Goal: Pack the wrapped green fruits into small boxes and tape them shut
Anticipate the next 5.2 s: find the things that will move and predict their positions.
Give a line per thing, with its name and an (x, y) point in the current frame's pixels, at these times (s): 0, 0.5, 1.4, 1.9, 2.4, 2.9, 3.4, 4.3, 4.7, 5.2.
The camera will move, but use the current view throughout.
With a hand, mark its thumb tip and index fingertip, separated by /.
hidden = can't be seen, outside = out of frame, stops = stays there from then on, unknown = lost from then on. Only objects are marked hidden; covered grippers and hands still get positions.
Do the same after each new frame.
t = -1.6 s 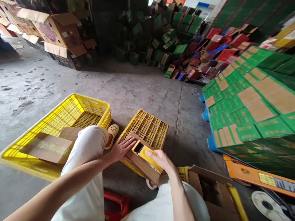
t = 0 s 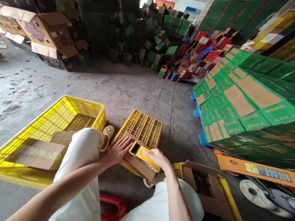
yellow tape dispenser: (145, 157) (145, 157) (147, 158) (147, 159) (148, 160) (148, 160) (151, 163) (151, 163) (154, 163) (154, 165)
left hand: (131, 165)/(134, 143) (131, 165)/(134, 143) (132, 165)/(136, 144) (133, 167)/(136, 145) (133, 166)/(136, 144) (134, 167)/(138, 147) (134, 166)/(138, 146) (135, 167)/(139, 148) (134, 168)/(140, 149) (136, 170)/(141, 151)
right hand: (143, 151)/(147, 159) (143, 153)/(148, 160) (145, 153)/(150, 162) (145, 154)/(149, 162) (147, 156)/(153, 164) (147, 157)/(153, 164) (150, 159)/(156, 166) (149, 159)/(156, 168) (152, 160)/(158, 168) (151, 161)/(158, 170)

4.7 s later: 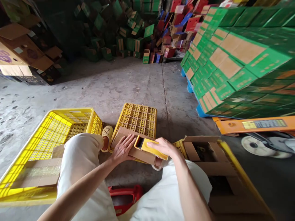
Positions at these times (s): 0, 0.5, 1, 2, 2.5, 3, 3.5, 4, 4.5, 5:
yellow tape dispenser: (151, 147) (151, 149) (154, 150) (157, 151) (156, 152) (159, 155) (161, 153) (160, 154) (162, 155) (156, 153)
small brown cardboard box: (134, 147) (134, 147) (134, 147) (135, 147) (134, 147) (135, 147) (135, 147) (134, 147) (134, 147) (129, 143)
left hand: (136, 158)/(136, 138) (138, 158)/(138, 140) (138, 159)/(138, 140) (139, 159)/(140, 141) (140, 159)/(142, 142) (140, 160)/(142, 141) (141, 160)/(144, 142) (142, 161)/(144, 142) (141, 162)/(144, 143) (135, 158)/(138, 141)
right hand: (149, 145)/(155, 151) (147, 147)/(156, 152) (151, 147)/(159, 153) (154, 149)/(162, 155) (152, 149)/(161, 156) (157, 151)/(164, 156) (156, 150)/(165, 156) (159, 151)/(166, 157) (160, 152)/(166, 157) (153, 150)/(160, 156)

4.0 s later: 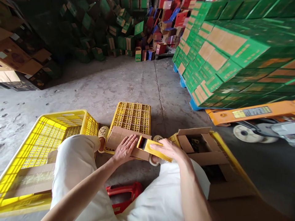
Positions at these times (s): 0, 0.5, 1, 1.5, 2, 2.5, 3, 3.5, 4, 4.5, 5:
yellow tape dispenser: (153, 149) (155, 149) (150, 148) (147, 147) (151, 148) (151, 147) (154, 149) (154, 148) (155, 149) stops
small brown cardboard box: (129, 144) (128, 144) (123, 141) stops
left hand: (137, 157)/(138, 138) (137, 158)/(138, 139) (130, 155)/(132, 138) (136, 154)/(134, 136) (135, 154)/(134, 136) (137, 156)/(137, 138) stops
right hand: (152, 146)/(159, 151) (153, 146)/(160, 151) (146, 145)/(153, 150) (144, 144)/(152, 148) (149, 144)/(156, 149) (148, 144)/(155, 149) (151, 145)/(159, 151) stops

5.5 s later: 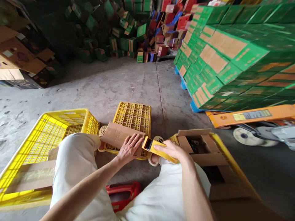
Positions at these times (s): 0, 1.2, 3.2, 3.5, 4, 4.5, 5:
yellow tape dispenser: (159, 150) (162, 152) (139, 147) (137, 147) stops
small brown cardboard box: (123, 139) (123, 139) (120, 149) (118, 149) (119, 149) (112, 151) (114, 150)
left hand: (139, 156)/(143, 138) (138, 156)/(144, 140) (114, 140)/(121, 126) (123, 150)/(129, 129) (123, 152)/(129, 129) (117, 152)/(125, 131) (118, 129)/(125, 129)
right hand: (155, 147)/(163, 151) (158, 148)/(165, 152) (131, 140)/(145, 151) (131, 138)/(142, 150) (129, 140)/(142, 150) (129, 142)/(143, 151) (130, 141)/(142, 149)

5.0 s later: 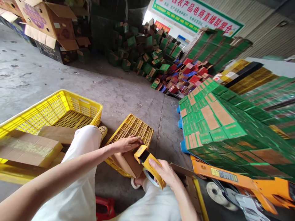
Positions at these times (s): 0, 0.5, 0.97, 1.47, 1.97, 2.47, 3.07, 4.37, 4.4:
yellow tape dispenser: (150, 167) (149, 166) (152, 170) (150, 169) (150, 171) (151, 173) (146, 167) stops
small brown cardboard box: (129, 159) (128, 156) (129, 155) (130, 155) (130, 156) (130, 156) (127, 154) stops
left hand: (140, 143)/(142, 145) (139, 142)/(143, 134) (138, 141)/(142, 135) (140, 145)/(140, 135) (139, 145)/(141, 136) (140, 146)/(141, 137) (138, 143)/(137, 136) stops

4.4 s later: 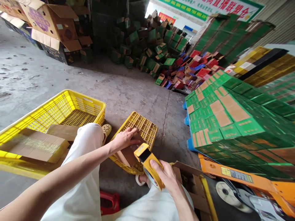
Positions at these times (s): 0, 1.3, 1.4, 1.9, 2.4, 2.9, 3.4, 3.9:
yellow tape dispenser: (149, 166) (147, 166) (147, 166) (151, 171) stops
left hand: (140, 142)/(138, 133) (140, 142)/(141, 134) (141, 142)/(141, 134) (138, 141)/(138, 132) (139, 145)/(139, 133) (139, 143)/(138, 132) (140, 152)/(140, 133) (143, 148)/(139, 133)
right hand: (151, 159)/(153, 169) (147, 160)/(146, 166) (147, 159)/(147, 167) (150, 163)/(151, 173) (150, 163)/(149, 172) (149, 165)/(148, 172) (150, 166)/(150, 174) (149, 166)/(150, 175)

